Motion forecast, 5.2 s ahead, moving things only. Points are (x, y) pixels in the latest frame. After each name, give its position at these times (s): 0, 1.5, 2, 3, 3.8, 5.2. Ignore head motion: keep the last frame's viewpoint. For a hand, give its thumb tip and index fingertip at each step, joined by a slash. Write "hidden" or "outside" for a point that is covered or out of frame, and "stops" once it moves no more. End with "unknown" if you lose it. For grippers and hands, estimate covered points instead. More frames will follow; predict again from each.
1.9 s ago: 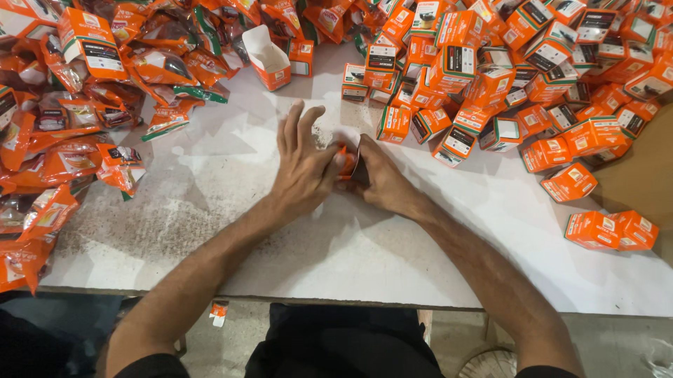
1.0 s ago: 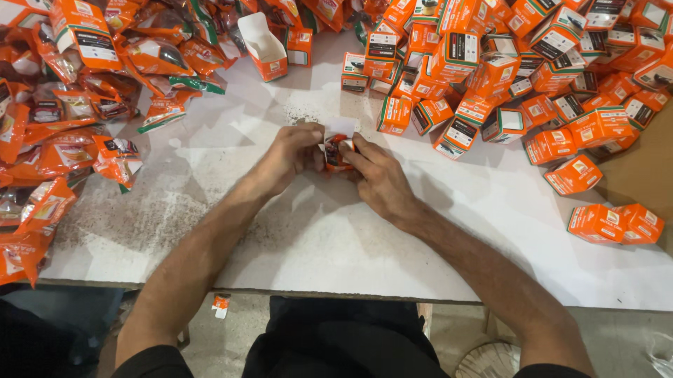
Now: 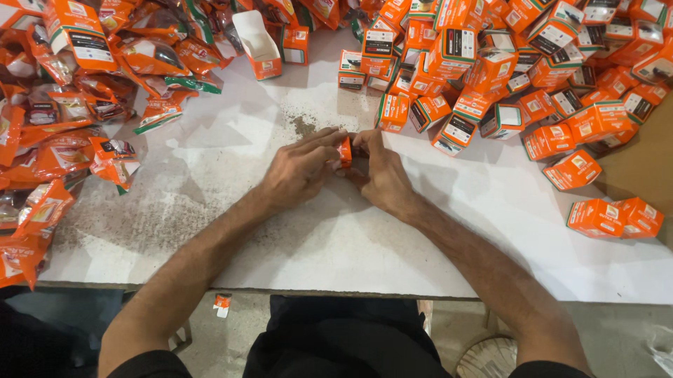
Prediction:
small orange carton: (261, 48) (336, 144) (337, 148) (330, 145) (329, 149) (329, 153)
orange and green plastic packet: hidden (270, 145) (302, 138) (328, 145) (329, 148) hidden
left hand: (335, 164)/(336, 155) (258, 174)/(260, 125) (306, 148)/(289, 135) (332, 149)/(324, 133) (328, 140)/(325, 141) (322, 177)/(325, 165)
right hand: (342, 170)/(357, 144) (336, 162)/(342, 127) (341, 173)/(338, 141) (338, 175)/(339, 132) (349, 176)/(339, 154) (336, 174)/(335, 158)

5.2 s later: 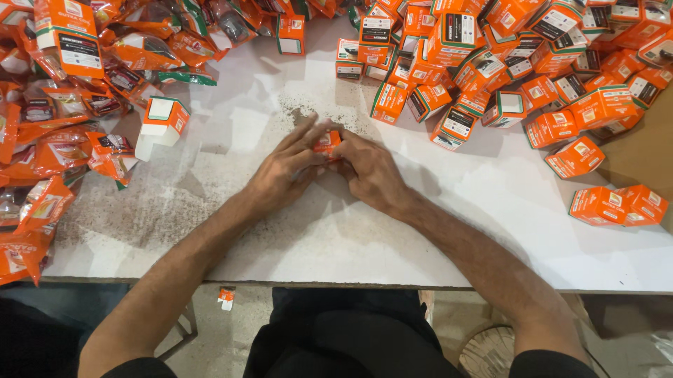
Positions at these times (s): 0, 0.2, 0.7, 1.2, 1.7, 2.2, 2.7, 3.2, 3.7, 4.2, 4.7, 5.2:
small orange carton: (328, 145) (338, 126) hidden hidden hidden hidden hidden hidden hidden hidden hidden hidden
small orange carton: (163, 123) (163, 123) (271, 139) (344, 136) (360, 146) (351, 150) (332, 144) (333, 144) (339, 144) (339, 149) (359, 94) hidden
small orange carton: hidden hidden hidden hidden hidden hidden hidden hidden (289, 66) (289, 66) (289, 66) (353, 115)
orange and green plastic packet: hidden hidden hidden (236, 24) (325, 147) (345, 149) (332, 143) hidden hidden hidden hidden hidden
left hand: (322, 170)/(324, 158) (307, 170)/(308, 144) (277, 161)/(274, 136) (259, 54)/(248, 5) (315, 151)/(316, 136) (341, 146)/(339, 140) (331, 140)/(321, 133) (329, 138)/(330, 122) (335, 159)/(335, 147) (327, 156)/(331, 148) (301, 135)/(318, 110) (336, 162)/(338, 121)
right hand: (336, 166)/(334, 150) (352, 157)/(344, 131) (327, 187)/(334, 119) (338, 153)/(349, 117) (343, 170)/(342, 146) (350, 168)/(347, 132) (342, 166)/(339, 134) (344, 166)/(345, 139) (340, 165)/(342, 141) (339, 163)/(341, 135) (372, 117)/(368, 95) (342, 142)/(353, 104)

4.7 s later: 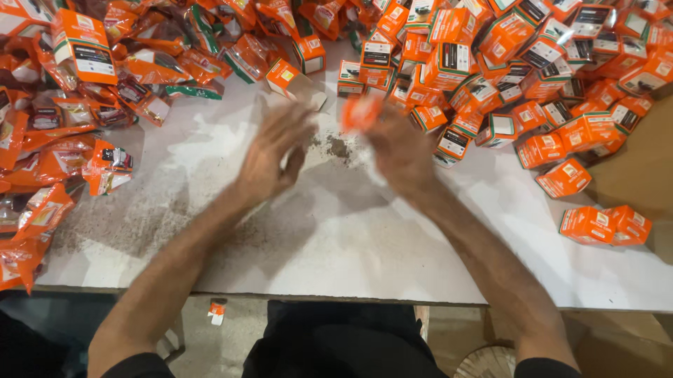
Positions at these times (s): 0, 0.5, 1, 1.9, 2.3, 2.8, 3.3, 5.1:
small orange carton: (292, 83) (352, 132) (343, 159) (350, 165) (336, 160) (335, 160) (335, 162) hidden
orange and green plastic packet: (247, 58) (247, 58) (288, 88) (342, 161) (337, 162) (335, 161) hidden hidden
left hand: (302, 150)/(319, 126) (335, 177)/(338, 137) (293, 97)/(297, 75) (339, 157)/(339, 145) (331, 148)/(326, 146) (330, 149)/(334, 148) (330, 158)/(336, 140) (380, 151)/(348, 68)
right hand: (370, 134)/(368, 114) (341, 157)/(353, 121) (346, 179)/(342, 144) (340, 184)/(343, 146) (342, 183)/(351, 141) (345, 182)/(351, 145) (346, 183)/(347, 157) (407, 151)/(464, 85)

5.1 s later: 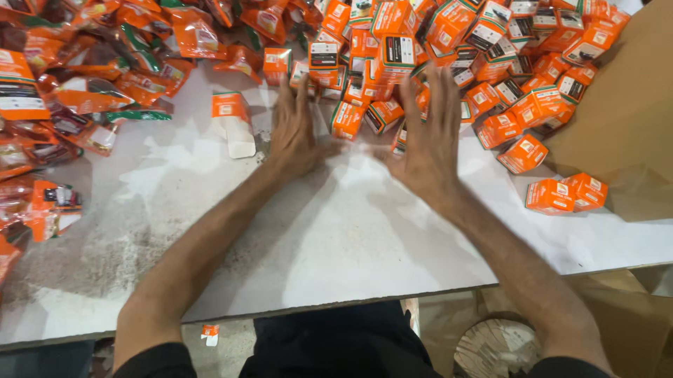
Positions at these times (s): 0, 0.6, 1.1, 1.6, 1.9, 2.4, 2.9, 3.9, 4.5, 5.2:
small orange carton: (232, 119) (232, 119) (238, 123) (318, 148) (317, 148) (326, 156) (309, 152) (311, 157) (316, 153) (324, 157)
orange and green plastic packet: (240, 61) (240, 61) (240, 61) (248, 41) (265, 116) (314, 157) (307, 154) hidden hidden hidden
small orange carton: (346, 120) (365, 74) (356, 88) stops
small orange carton: (383, 116) (392, 84) stops
small orange carton: (403, 139) (405, 98) (410, 104) stops
left hand: (347, 150)/(302, 71) (390, 96)/(351, 1) (259, 122)/(251, 100) (284, 52)/(260, 32) (264, 115)/(268, 86) (309, 171)/(310, 146) (310, 149)/(294, 142) (309, 178)/(312, 146) (309, 171)/(314, 159) (305, 176)/(317, 160)
right hand: (373, 147)/(417, 76) (379, 110)/(409, 45) (337, 161)/(348, 111) (322, 162)/(327, 122) (319, 173)/(320, 137) (322, 174)/(316, 143) (315, 175)/(320, 133) (320, 172)/(331, 142) stops

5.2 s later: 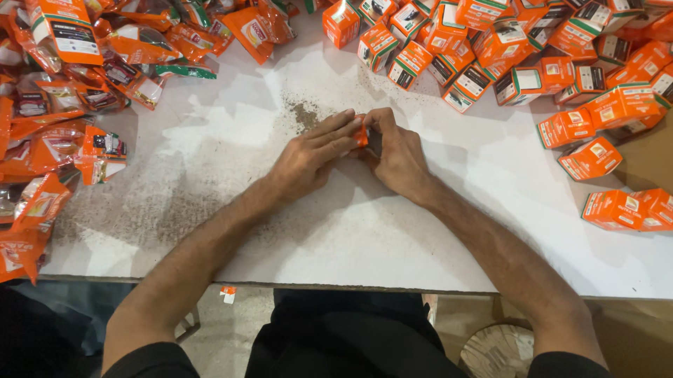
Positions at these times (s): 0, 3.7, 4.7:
small orange carton: hidden (256, 184) (344, 127)
right hand: (355, 150)/(371, 122) (328, 170)/(310, 137) (335, 155)/(355, 107)

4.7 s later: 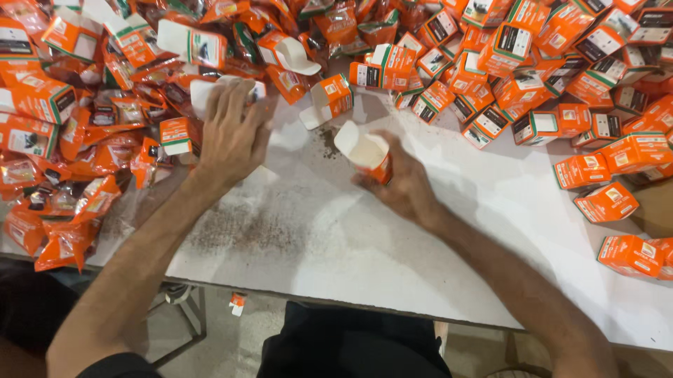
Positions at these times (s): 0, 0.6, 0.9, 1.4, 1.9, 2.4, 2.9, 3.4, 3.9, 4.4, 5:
small orange carton: (367, 152) (361, 173) (372, 176) (369, 177) (359, 167) (361, 165) (367, 169) (475, 73) (450, 154) stops
small orange carton: (229, 94) (262, 162) (262, 162) (262, 162) (262, 162) (262, 162) (262, 162) (270, 159) (381, 154) (376, 165) (379, 174)
orange and green plastic packet: hidden (303, 37) (344, 156) (366, 171) (359, 168) (361, 164) hidden hidden hidden hidden hidden
orange and green plastic packet: hidden hidden hidden hidden hidden hidden hidden hidden (235, 69) (295, 140) (373, 183)
left hand: (270, 124)/(272, 105) (305, 47)/(303, 14) (326, 162)/(333, 146) (360, 175)/(367, 157) (359, 156)/(354, 158) (358, 160)/(361, 145) (364, 178)/(364, 167) (288, 176)/(274, 142) (269, 85)/(264, 61) (288, 147)/(287, 113) (360, 190)/(374, 171)
right hand: (357, 178)/(378, 135) (359, 196)/(367, 164) (359, 195)/(363, 168) (363, 192)/(366, 161) (368, 189)/(373, 157) (372, 185)/(370, 161) (371, 186)/(374, 161) (411, 129)/(445, 99) (367, 176)/(379, 138) (367, 193)/(372, 149) (372, 207)/(371, 151)

